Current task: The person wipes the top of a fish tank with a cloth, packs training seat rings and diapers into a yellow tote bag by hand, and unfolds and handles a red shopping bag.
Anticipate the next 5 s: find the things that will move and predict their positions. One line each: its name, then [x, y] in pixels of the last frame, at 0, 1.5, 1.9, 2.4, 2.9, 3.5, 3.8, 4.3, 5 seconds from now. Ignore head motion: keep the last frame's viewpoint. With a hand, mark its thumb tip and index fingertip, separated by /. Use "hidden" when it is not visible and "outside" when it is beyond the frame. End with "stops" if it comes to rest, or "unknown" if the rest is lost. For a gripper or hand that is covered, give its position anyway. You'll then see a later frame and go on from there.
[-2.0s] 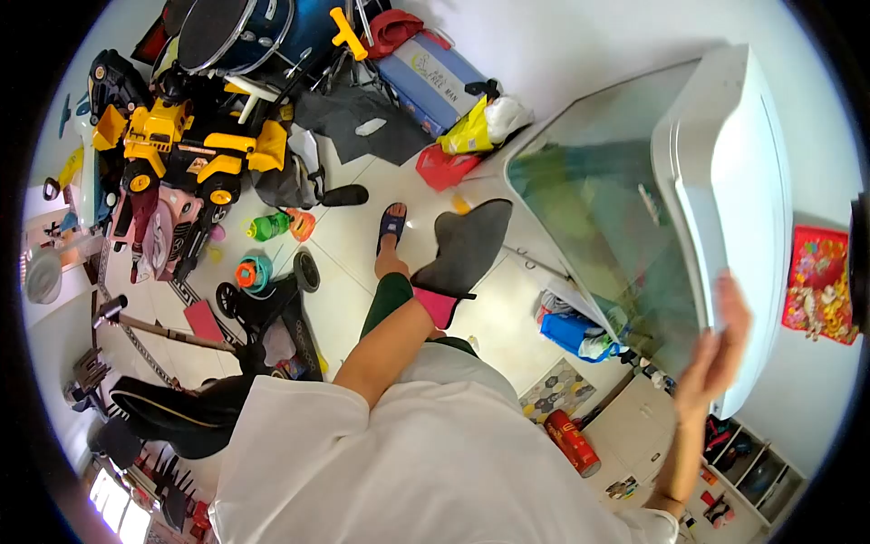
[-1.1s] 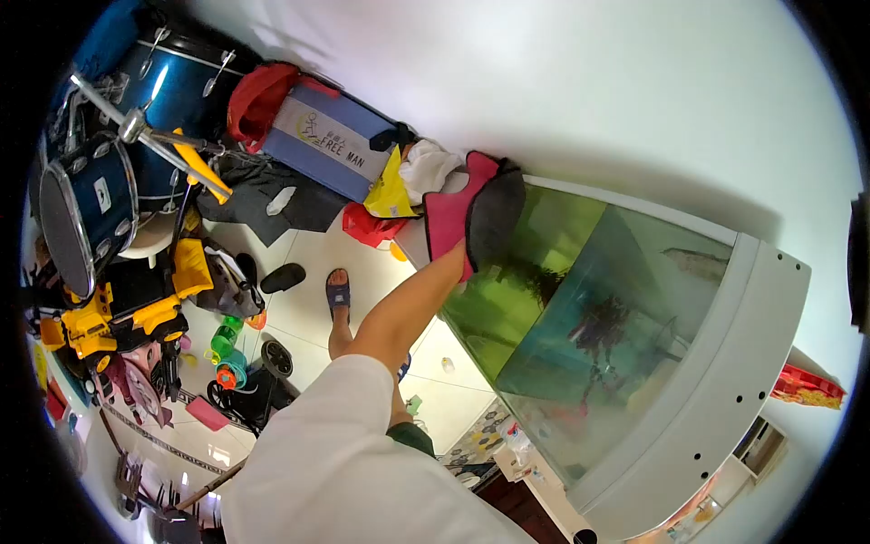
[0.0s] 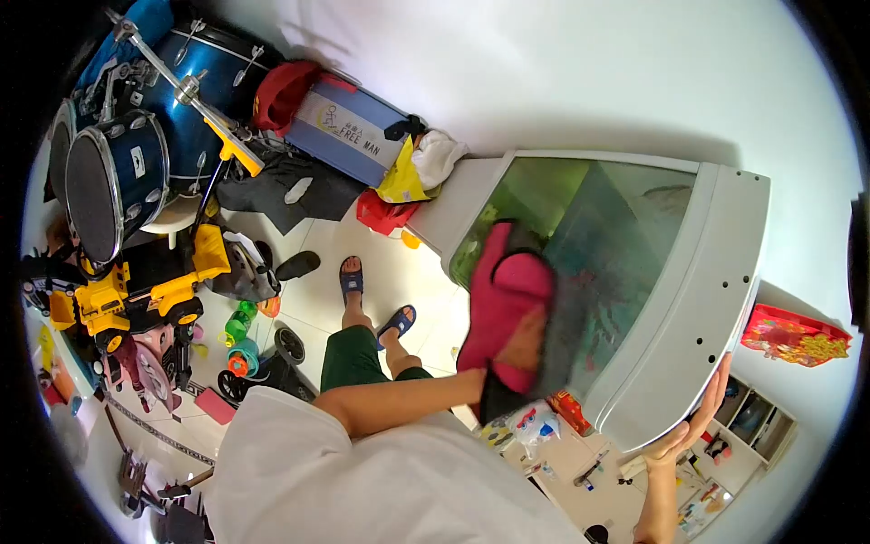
pink and gray cleaning cloth: [519, 320] [680, 318] [684, 340] [654, 353] [481, 447] [685, 445] [647, 455] [727, 427] [676, 487]
left hand: [560, 349]/[571, 326] [705, 342]/[733, 320] [712, 337]/[740, 317] [676, 361]/[687, 339] [517, 441]/[501, 434] [638, 498]/[670, 492] [584, 488]/[598, 486] [462, 405]/[459, 399] [499, 401]/[499, 393]
right hand: [688, 425]/[720, 367] [685, 415]/[722, 385] [692, 445]/[746, 404] [695, 437]/[737, 419] [544, 507]/[557, 518] [650, 459]/[711, 434] [616, 466]/[658, 466] [735, 436]/[747, 427] [690, 466]/[735, 475]

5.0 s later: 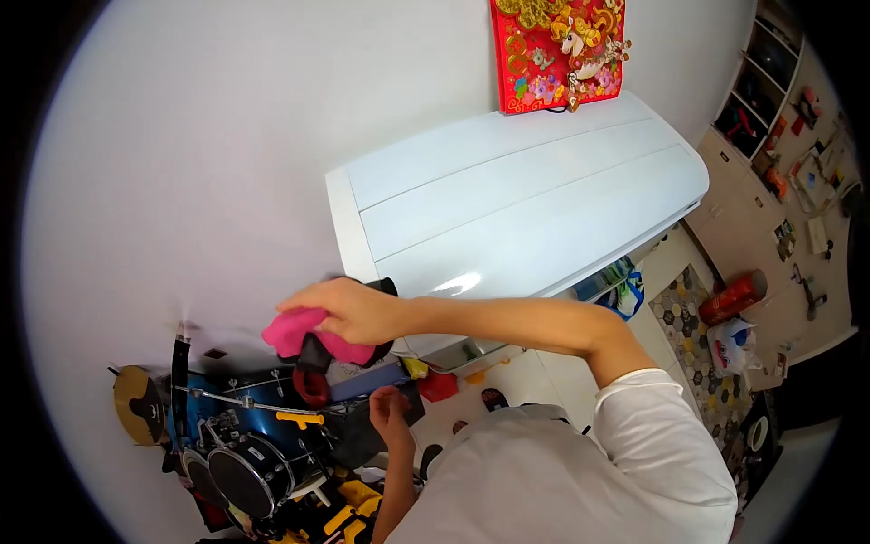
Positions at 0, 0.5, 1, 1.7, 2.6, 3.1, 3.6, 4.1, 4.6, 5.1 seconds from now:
pink and gray cleaning cloth: [326, 333] [465, 137] [329, 211] [453, 212] [469, 191] [478, 179] [420, 367] [578, 444] [609, 485] [650, 480]
yellow tote bag with seat rings: [415, 366] [415, 366] [415, 366] [415, 366] [415, 366] [398, 367] [392, 442] [493, 439] [586, 448] [627, 426]
white diaper: [407, 327] [407, 327] [407, 327] [407, 327] [411, 337] [362, 371] [347, 431] [536, 433] [565, 451] [563, 416]
left hand: [394, 394]/[390, 391] [386, 432]/[384, 429] [399, 408]/[398, 404] [409, 366]/[410, 365] [418, 361]/[419, 362] [388, 393]/[383, 385] [383, 450]/[374, 441] [538, 480]/[538, 478] [558, 482]/[550, 467] [549, 444]/[550, 424]
right hand: [330, 316]/[290, 299] [447, 148]/[448, 113] [335, 212]/[310, 200] [449, 247]/[471, 201] [467, 234]/[485, 199] [485, 232]/[500, 197] [442, 386]/[429, 373] [558, 407]/[560, 416] [608, 452]/[607, 458] [663, 448]/[661, 457]

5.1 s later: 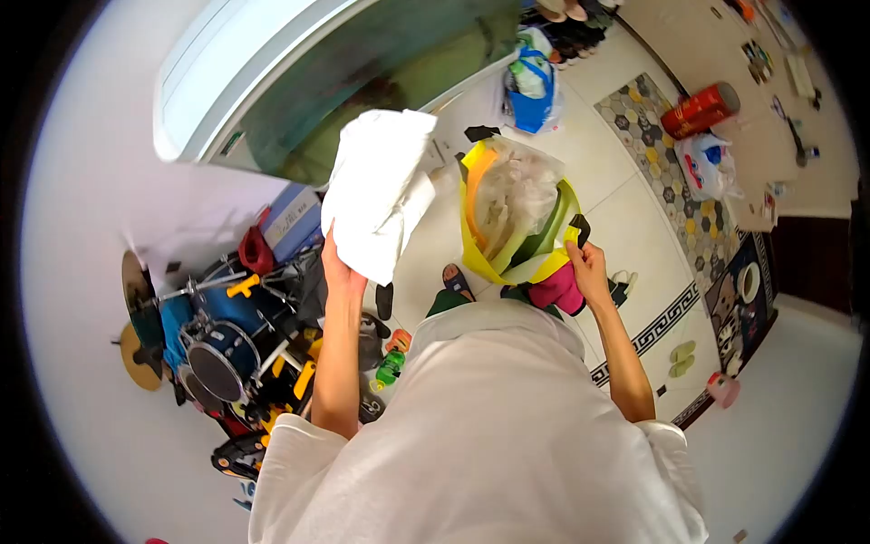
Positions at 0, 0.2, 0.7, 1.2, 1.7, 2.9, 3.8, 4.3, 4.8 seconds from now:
pink and gray cleaning cloth: [555, 291] [582, 290] [633, 289] [644, 285] [627, 271] [651, 311] [640, 281] [677, 282] [730, 240]
yellow tote bag with seat rings: [519, 214] [549, 211] [620, 215] [624, 202] [615, 196] [653, 231] [628, 197] [660, 156] [665, 117]
white diaper: [379, 190] [437, 176] [543, 201] [595, 228] [619, 199] [457, 198] [602, 225] [663, 189] [675, 120]
translucent plastic bag with red print: [514, 194] [552, 194] [624, 198] [629, 183] [612, 175] [494, 142] [603, 119] [655, 113] [660, 75]
left hand: [332, 218]/[347, 198] [407, 199]/[414, 176] [521, 169]/[527, 175] [599, 188]/[577, 189] [617, 187]/[612, 154] [457, 147]/[469, 126] [613, 186]/[599, 180] [656, 154]/[654, 153] [665, 103]/[662, 101]
right hand: [566, 243]/[568, 257] [600, 244]/[596, 254] [658, 249]/[655, 262] [674, 242]/[670, 256] [654, 228]/[651, 241] [686, 275]/[684, 267] [670, 245]/[664, 251] [698, 272]/[702, 264] [756, 240]/[754, 242]

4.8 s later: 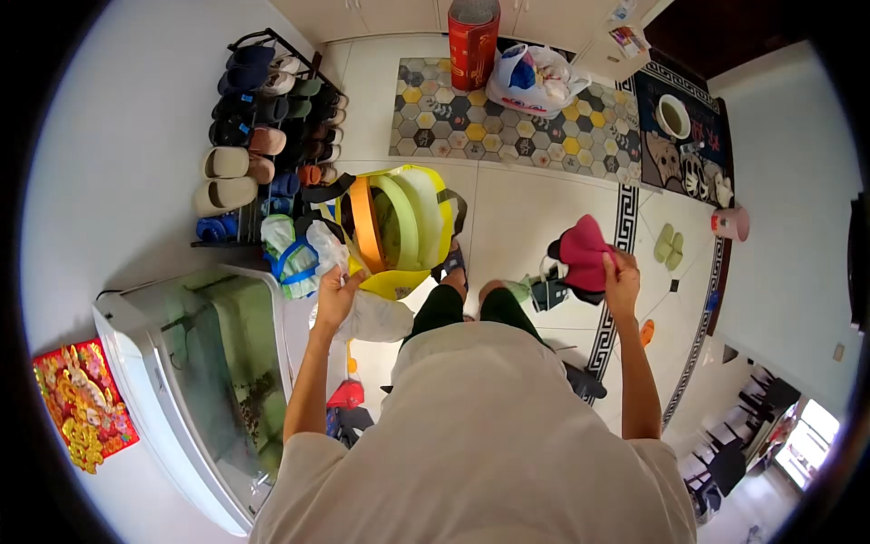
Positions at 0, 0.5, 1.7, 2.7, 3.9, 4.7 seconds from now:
pink and gray cleaning cloth: [582, 258] [632, 145] [582, 136] stops
yellow tote bag with seat rings: [394, 228] [463, 144] [499, 165] [517, 173] [514, 174] [479, 169]
white diaper: [372, 318] [461, 218] [531, 183] [523, 210] [518, 208] [530, 156]
translucent plastic bag with red print: [328, 249] [400, 170] [497, 189] [490, 198] stops
clear plastic cup: hidden hidden hidden [520, 97] [553, 85] hidden
left hand: [360, 274]/[357, 276] [440, 190]/[437, 192] [515, 183]/[516, 189] [505, 201]/[501, 206] [498, 195]/[495, 202] [481, 196]/[484, 199]
right hand: [609, 254]/[611, 250] [651, 129]/[653, 133] [552, 131]/[543, 119] [524, 88]/[517, 91] [551, 79]/[545, 78] [532, 147]/[523, 143]

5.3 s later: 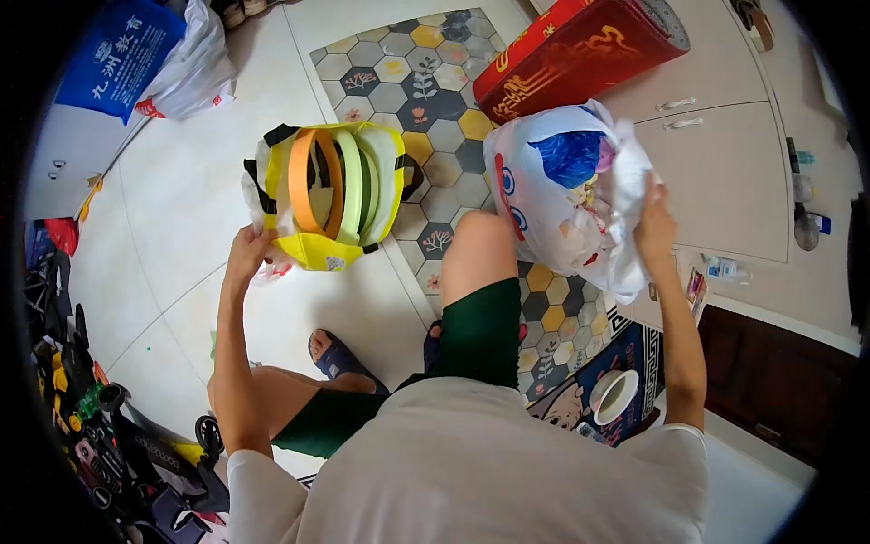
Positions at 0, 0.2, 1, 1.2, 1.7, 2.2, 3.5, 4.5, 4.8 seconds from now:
yellow tote bag with seat rings: [330, 193] [332, 198] [353, 232] [352, 228] [329, 236] [321, 239] [323, 226] [330, 236] [332, 232]
white diaper: [628, 204] [629, 195] [586, 164] [598, 178] [589, 183] stops
translucent plastic bag with red print: [258, 224] [260, 213] [282, 196] [280, 198] [249, 196] [255, 177] [272, 153] [281, 158] [289, 154]
dark printed diaper packet: hidden hidden hidden hidden hidden hidden hidden [330, 223] [353, 167]
left hand: [274, 230]/[275, 237] [273, 240]/[277, 243] [280, 245]/[284, 249] [280, 242]/[284, 246] [257, 231]/[248, 228] [263, 210]/[255, 199] [263, 184]/[260, 173] [281, 185]/[274, 171] [287, 192]/[281, 171]
right hand: [651, 214]/[659, 179] [636, 204]/[636, 201] [585, 195]/[567, 174] [555, 189]/[548, 185] [503, 213]/[485, 194] [303, 215]/[299, 201] [327, 198]/[315, 183] [366, 235]/[359, 227] [341, 198]/[323, 184]

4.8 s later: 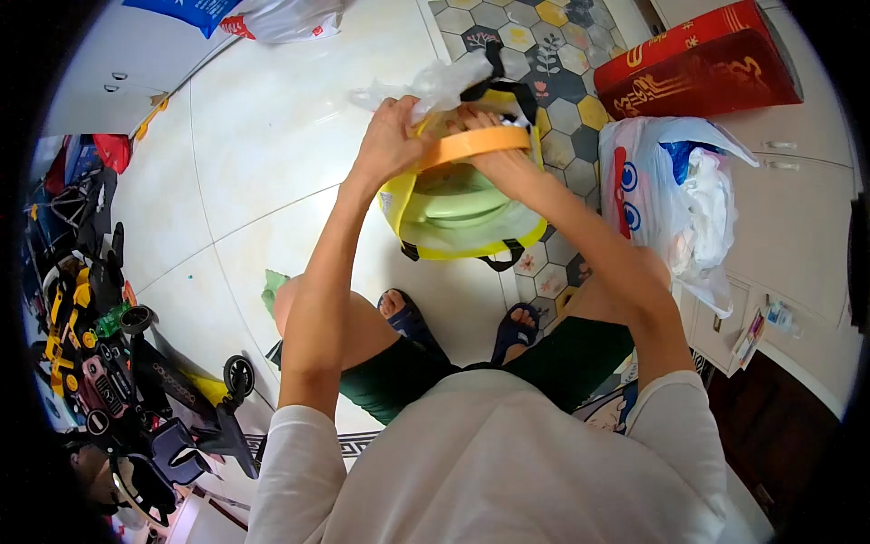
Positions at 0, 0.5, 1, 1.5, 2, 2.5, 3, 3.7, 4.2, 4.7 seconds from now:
yellow tote bag with seat rings: [462, 184] [463, 170] [464, 163] [478, 162] [479, 159] [475, 162] [464, 162] [451, 176] [457, 181] [458, 178]
translucent plastic bag with red print: [428, 86] [405, 82] [418, 65] [432, 58] [438, 55] [430, 60] [432, 59] [554, 57] [699, 146] [467, 186]
crumpled white tissue: hidden [523, 249] [606, 197] [724, 222] [702, 206] hidden hidden hidden hidden hidden
dark printed diaper packet: [496, 120] [460, 150] [464, 141] [475, 141] [477, 139] [472, 142] [460, 143] [475, 128] [490, 136] hidden
left hand: [419, 127]/[414, 103] [388, 119]/[387, 100] [383, 104]/[381, 85] [397, 95]/[405, 80] [401, 93]/[404, 80] [395, 104]/[401, 87] [398, 105]/[399, 86] [432, 111]/[439, 87] [438, 105]/[441, 102] [429, 103]/[435, 100]
right hand: [475, 150]/[457, 129] [518, 229]/[492, 198] [610, 207]/[621, 175] [735, 221]/[739, 208] [703, 211]/[700, 203] [679, 215]/[672, 204] [492, 231]/[487, 180] [554, 85]/[569, 66] [683, 170]/[685, 158] [496, 182]/[500, 158]

